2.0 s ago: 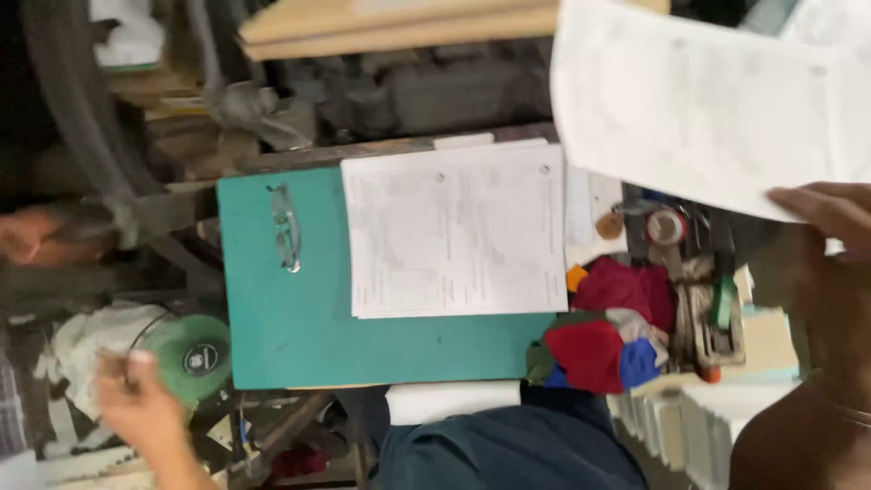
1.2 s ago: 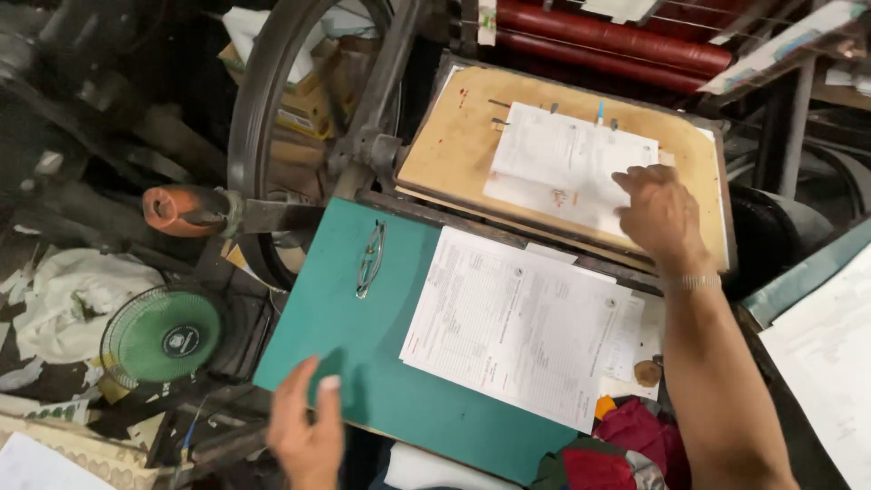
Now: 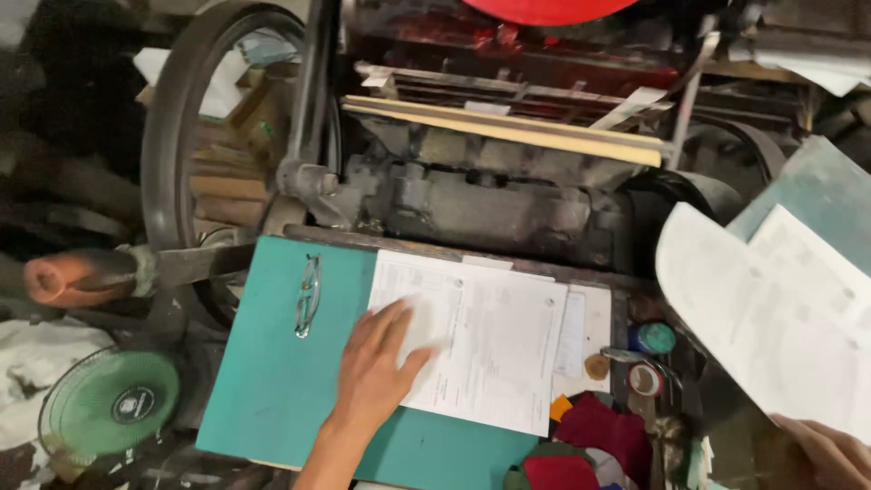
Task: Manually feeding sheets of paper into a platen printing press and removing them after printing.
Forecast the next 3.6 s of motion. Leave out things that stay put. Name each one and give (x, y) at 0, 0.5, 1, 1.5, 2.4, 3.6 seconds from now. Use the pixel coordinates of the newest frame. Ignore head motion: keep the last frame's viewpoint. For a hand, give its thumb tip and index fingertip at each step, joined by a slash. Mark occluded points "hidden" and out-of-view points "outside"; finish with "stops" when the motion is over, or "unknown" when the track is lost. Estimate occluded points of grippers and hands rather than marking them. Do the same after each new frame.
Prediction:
printed paper form: hidden (462, 214) (435, 349) (475, 343) (475, 343) hidden
printed paper form: (776, 333) (549, 204) (495, 169) (499, 171) (506, 173) (506, 173)
printed paper form: (814, 269) (814, 269) (814, 269) (814, 269) (731, 300) hidden
left hand: (432, 351)/(408, 309) (438, 245)/(445, 230) (395, 403)/(355, 350) (421, 410)/(386, 344) (495, 266)/(478, 223) (411, 420)/(375, 353)
right hand: (770, 448)/(772, 420) (598, 257)/(586, 253) (536, 227)/(529, 201) (794, 427)/(863, 421) (744, 403)/(738, 376) (733, 411)/(804, 393)

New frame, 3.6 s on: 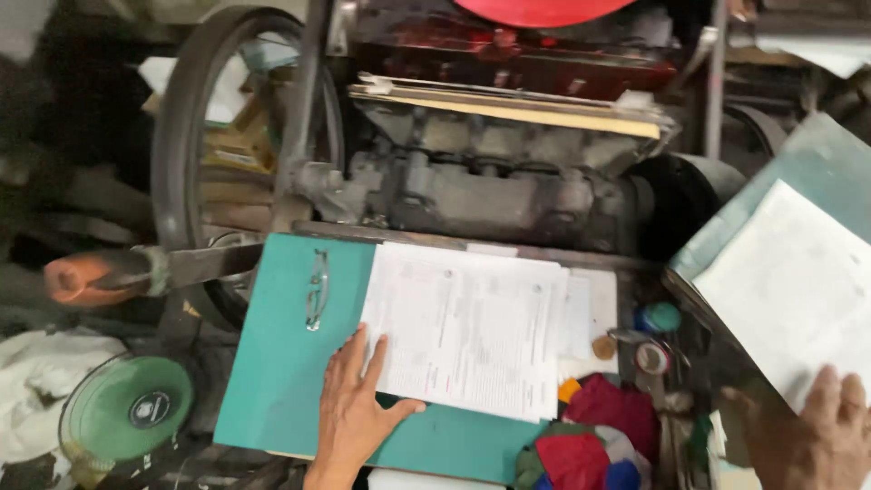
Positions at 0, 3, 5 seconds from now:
printed paper form: hidden (738, 279) (528, 140)
printed paper form: hidden (816, 236) (807, 316)
left hand: (421, 404)/(384, 338) (504, 260)/(489, 213) (462, 312)/(437, 267)
right hand: (744, 396)/(817, 378) (772, 400)/(772, 351) (816, 447)/(812, 423)

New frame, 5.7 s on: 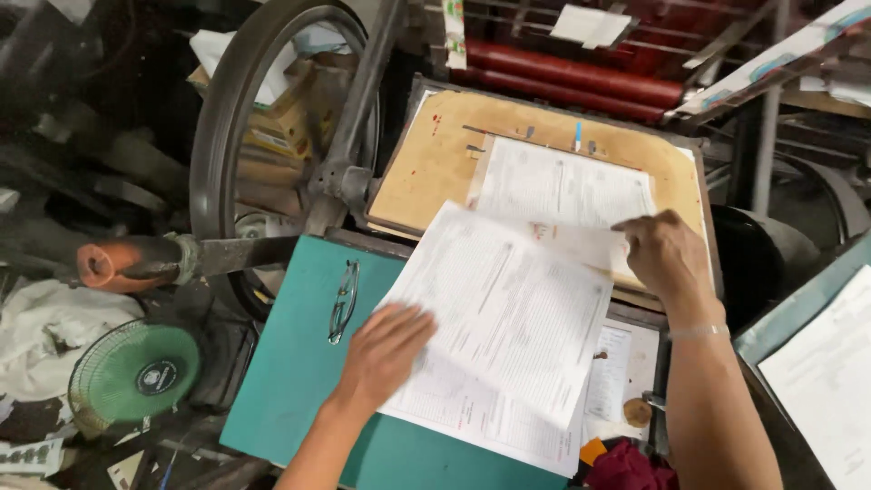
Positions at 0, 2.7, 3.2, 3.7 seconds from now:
printed paper form: (565, 191) (524, 366) stops
printed paper form: (827, 388) hidden hidden (679, 298)

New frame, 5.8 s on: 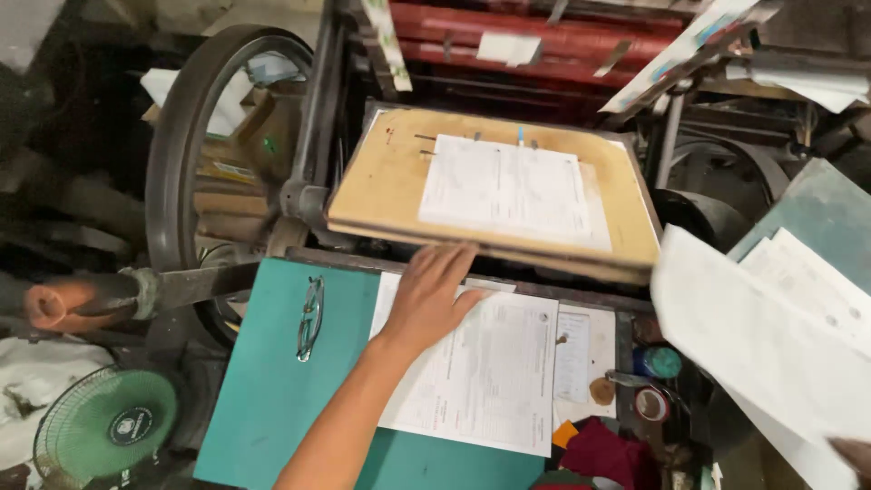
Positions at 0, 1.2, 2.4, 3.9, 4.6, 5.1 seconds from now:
printed paper form: hidden hidden (466, 245) (462, 363) (462, 363) hidden
printed paper form: (817, 286) (817, 286) (541, 218) hidden (468, 250) (436, 373)
printed paper form: hidden hidden (775, 338) (813, 381) (531, 208) (497, 189)
left hand: (481, 292)/(466, 247) (406, 443)/(381, 366) (438, 272)/(439, 249) (400, 397)/(370, 341) (434, 280)/(439, 260) (401, 438)/(361, 368)

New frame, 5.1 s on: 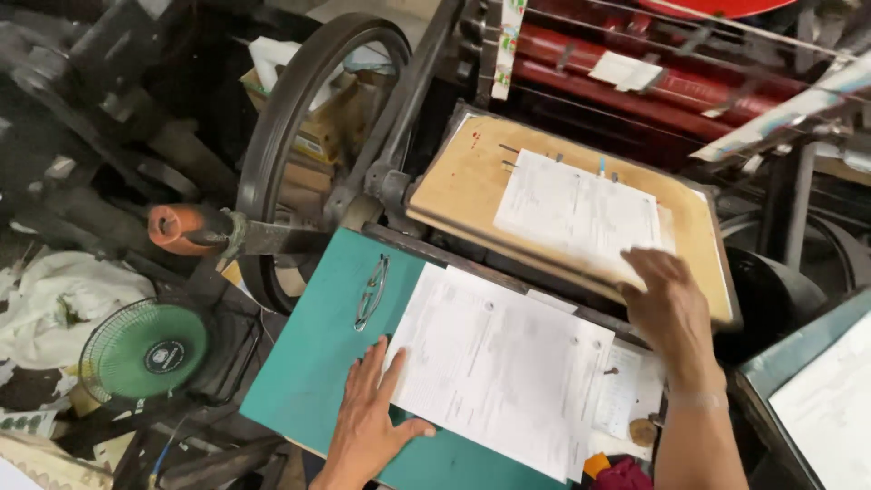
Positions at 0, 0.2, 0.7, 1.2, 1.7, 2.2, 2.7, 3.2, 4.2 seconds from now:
printed paper form: (493, 367) (512, 371) (512, 371) (512, 371) (512, 371) hidden hidden hidden hidden
printed paper form: (578, 207) (580, 206) (585, 204) (590, 201) (538, 272) (505, 365) (535, 363) (535, 363) hidden
printed paper form: (833, 402) (833, 402) (870, 453) (726, 332) (606, 233) (588, 204) hidden hidden (493, 363)
printed paper form: hidden hidden hidden (823, 411) (823, 411) (823, 411) (862, 431) (812, 422) (579, 208)
left hand: (433, 425)/(407, 349) (439, 429)/(418, 350) (430, 408)/(412, 332) (499, 335)/(492, 295) (471, 292)/(484, 279) (435, 420)/(414, 352) (431, 414)/(418, 336) (497, 340)/(492, 303) (425, 419)/(404, 351)
right hand: (628, 287)/(629, 255) (725, 395)/(745, 382) outside unknown

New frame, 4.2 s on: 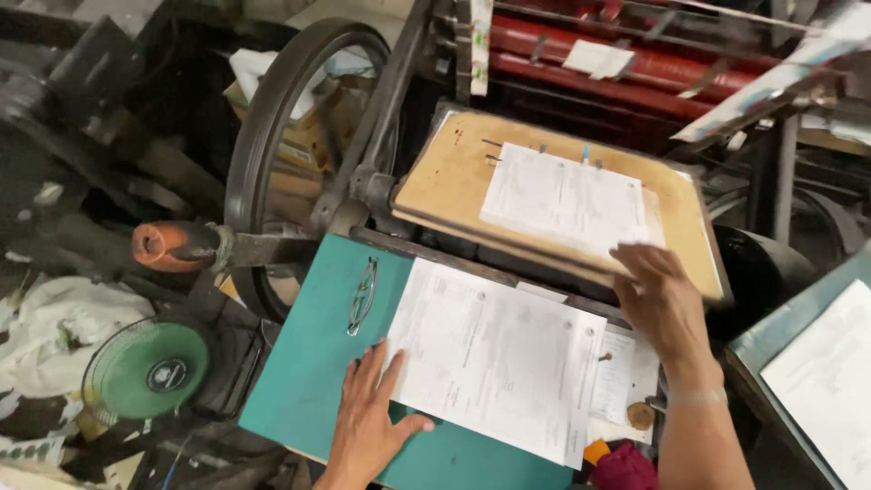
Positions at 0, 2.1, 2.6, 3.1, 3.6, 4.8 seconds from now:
press lever with orange handle: (174, 246) (174, 246) (230, 108) (185, 197) (207, 237) (207, 237)
printed paper form: (565, 200) (511, 352) stops
printed paper form: (827, 381) (661, 241) (735, 309) (805, 373) (592, 224) hidden
left hand: (426, 421)/(402, 355) (388, 415)/(370, 370) (248, 89)/(242, 91) (216, 179)/(202, 189) (230, 441)/(232, 427) (445, 393)/(421, 320)
right hand: (618, 276)/(618, 254) (780, 273)/(752, 265) unknown

